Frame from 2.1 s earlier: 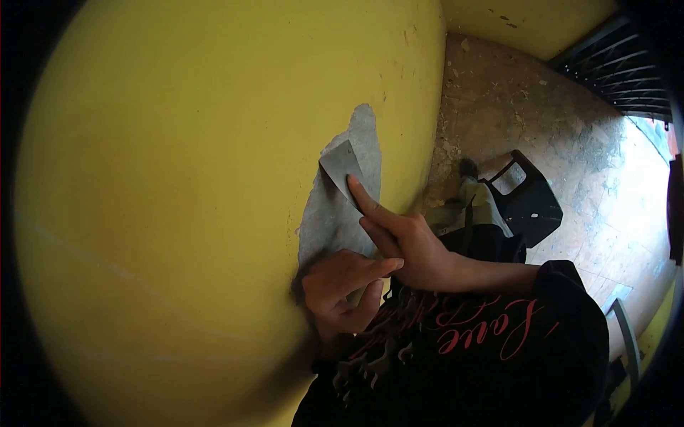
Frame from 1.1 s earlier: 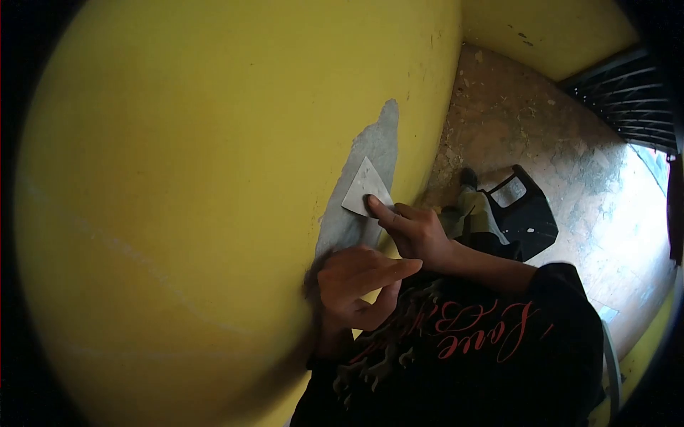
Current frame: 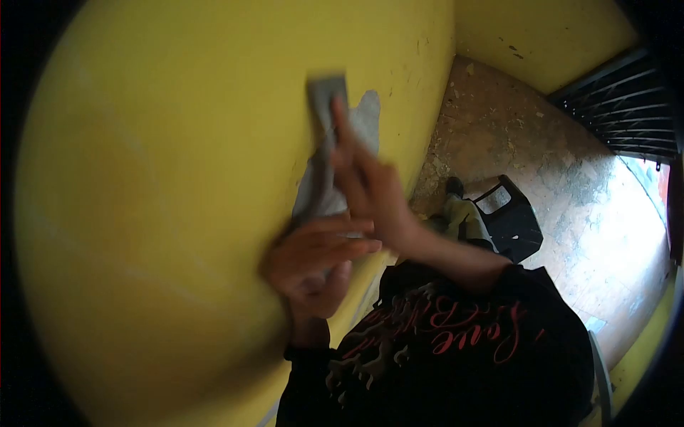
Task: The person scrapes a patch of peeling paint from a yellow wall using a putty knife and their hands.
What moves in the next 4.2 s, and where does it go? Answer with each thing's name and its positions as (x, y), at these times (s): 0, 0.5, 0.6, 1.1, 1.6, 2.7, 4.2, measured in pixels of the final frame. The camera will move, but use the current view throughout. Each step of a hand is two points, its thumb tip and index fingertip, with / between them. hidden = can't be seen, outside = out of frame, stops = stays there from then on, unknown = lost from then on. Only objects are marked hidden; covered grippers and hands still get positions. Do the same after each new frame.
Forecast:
metal putty knife with wooden handle: (336, 120) (430, 200) (416, 214) (398, 208) (394, 163) (388, 149) (389, 127)
left hand: (349, 255)/(375, 237) (412, 242)/(409, 219) (408, 236)/(414, 218) (391, 212)/(401, 199) (386, 157)/(396, 146) (392, 145)/(397, 143) (416, 115)/(384, 145)
right hand: (334, 164)/(339, 108) (429, 236)/(437, 204) (418, 248)/(423, 221) (416, 235)/(412, 215) (425, 179)/(436, 191) (416, 201)/(399, 190) (410, 105)/(390, 108)

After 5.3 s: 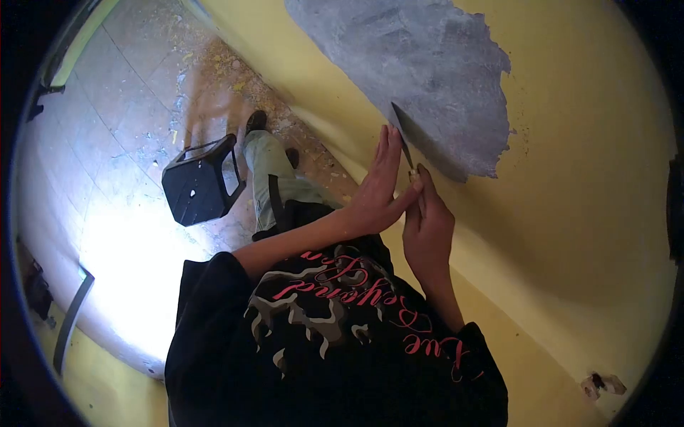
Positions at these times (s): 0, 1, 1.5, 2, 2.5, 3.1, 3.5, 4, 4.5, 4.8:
metal putty knife with wooden handle: (409, 160) (392, 144) (404, 156) (400, 160) (403, 158) (399, 154) (402, 160) (395, 145) (394, 154) (399, 156)
left hand: (418, 186)/(391, 130) (389, 166)/(378, 120) (398, 176)/(388, 127) (399, 180)/(387, 131) (395, 172)/(385, 128) (394, 170)/(385, 124) unknown
right hand: (410, 192)/(418, 165) (395, 178)/(405, 148) (395, 191)/(408, 160) (398, 187)/(404, 161) (392, 194)/(404, 163) (390, 190)/(403, 160) (391, 195)/(403, 166) (391, 183)/(403, 156) (394, 187)/(406, 160) (392, 191)/(402, 163)

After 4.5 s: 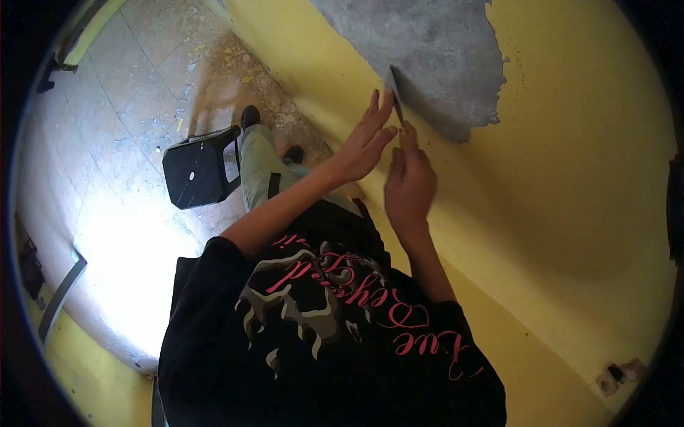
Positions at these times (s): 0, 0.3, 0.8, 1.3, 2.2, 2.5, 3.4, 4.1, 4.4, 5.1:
metal putty knife with wooden handle: (401, 115) (405, 118) (400, 109) (391, 112) (396, 104) (394, 106) (396, 102) (388, 107) (379, 100) (388, 99)
right hand: (400, 149)/(413, 120) (398, 152)/(408, 124) (394, 144)/(406, 115) (390, 150)/(404, 118) (391, 145)/(404, 115) (392, 148)/(405, 113) (395, 145)/(409, 110) (390, 137)/(403, 112) (379, 131)/(390, 108) (389, 129)/(395, 107)

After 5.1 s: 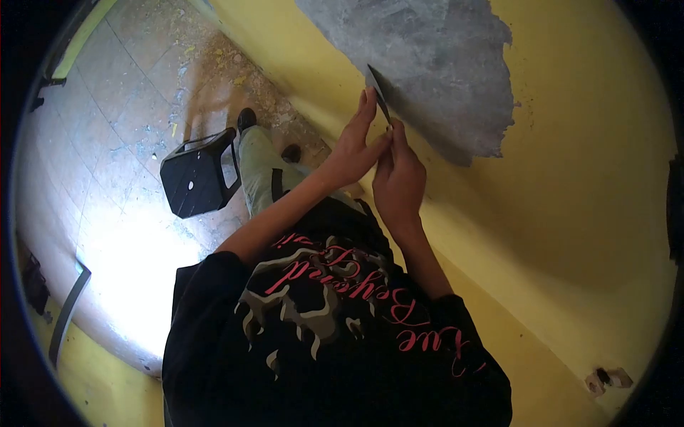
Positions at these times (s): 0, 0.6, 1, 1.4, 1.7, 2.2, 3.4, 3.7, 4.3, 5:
metal putty knife with wooden handle: (386, 114) (378, 107) (391, 116) (375, 102) (384, 109) (387, 111) (373, 112) (371, 108) (381, 106) (378, 103)
left hand: (383, 135)/(367, 89) (381, 132)/(365, 87) (389, 139)/(375, 89) (375, 124)/(360, 79) (385, 136)/(370, 87) (385, 132)/(368, 87) (368, 130)/(361, 86) (373, 124)/(358, 82) (386, 124)/(368, 82) (377, 123)/(367, 80)
right hand: (387, 147)/(393, 123) (379, 147)/(389, 113) (390, 153)/(400, 121) (378, 144)/(387, 108) (386, 152)/(396, 116) (389, 156)/(398, 119) (370, 149)/(387, 119) (366, 143)/(381, 116) (397, 130)/(382, 142) (388, 129)/(370, 137)

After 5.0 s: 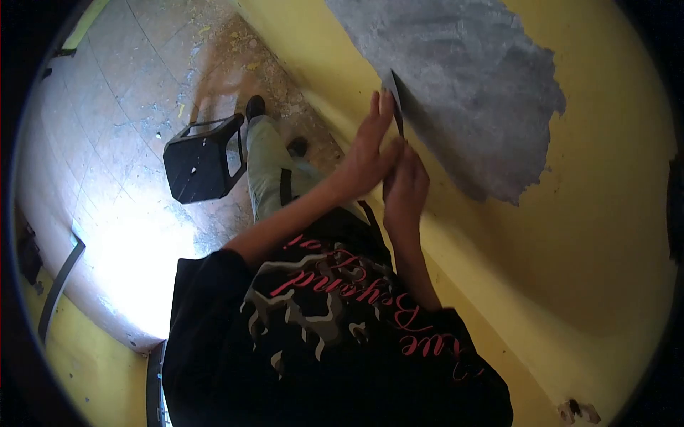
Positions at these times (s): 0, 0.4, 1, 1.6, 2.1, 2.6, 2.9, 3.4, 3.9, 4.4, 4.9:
metal putty knife with wooden handle: (400, 125) (390, 124) (394, 122) (390, 122) (390, 121) (390, 120) (387, 113) (381, 107) (383, 107) (379, 104) (377, 95)
left hand: (396, 146)/(392, 100) (384, 136)/(381, 91) (390, 142)/(386, 95) (392, 138)/(386, 93) (387, 131)/(381, 89) (387, 127)/(382, 85) (386, 128)/(382, 83) (383, 123)/(376, 77) (381, 116)/(377, 72) (379, 114)/(375, 70) (378, 105)/(371, 63)
right hand: (406, 154)/(386, 158) (398, 150)/(380, 148) (400, 150)/(383, 151) (398, 150)/(382, 154) (393, 146)/(376, 153) (391, 144)/(375, 145) (387, 144)/(373, 146) (384, 138)/(371, 139) (386, 132)/(372, 134) (386, 129)/(370, 133) (388, 122)/(370, 124)

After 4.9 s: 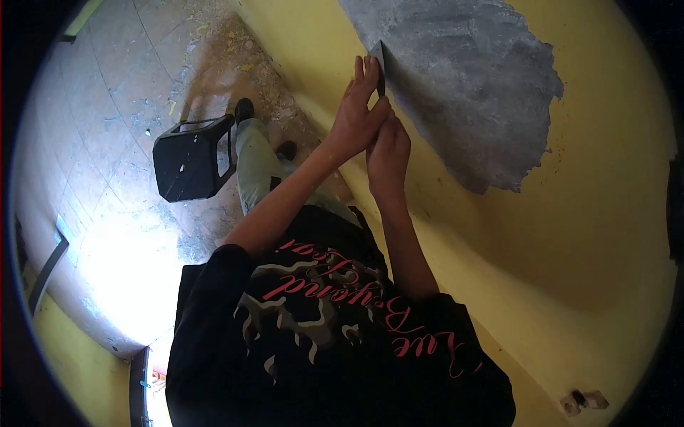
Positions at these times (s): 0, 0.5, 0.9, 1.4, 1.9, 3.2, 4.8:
metal putty knife with wooden handle: (381, 91) (377, 99) (378, 95) (379, 89) (379, 94) (374, 94) (353, 205)
left hand: (381, 100)/(376, 60) (376, 107)/(374, 65) (377, 103)/(374, 59) (378, 101)/(372, 54) (379, 108)/(372, 58) (373, 101)/(367, 56) (481, 119)/(465, 35)
right hand: (390, 116)/(371, 120) (382, 124)/(366, 127) (382, 117)/(363, 122) (386, 113)/(367, 118) (382, 119)/(367, 125) (379, 117)/(365, 116) (345, 227)/(348, 226)

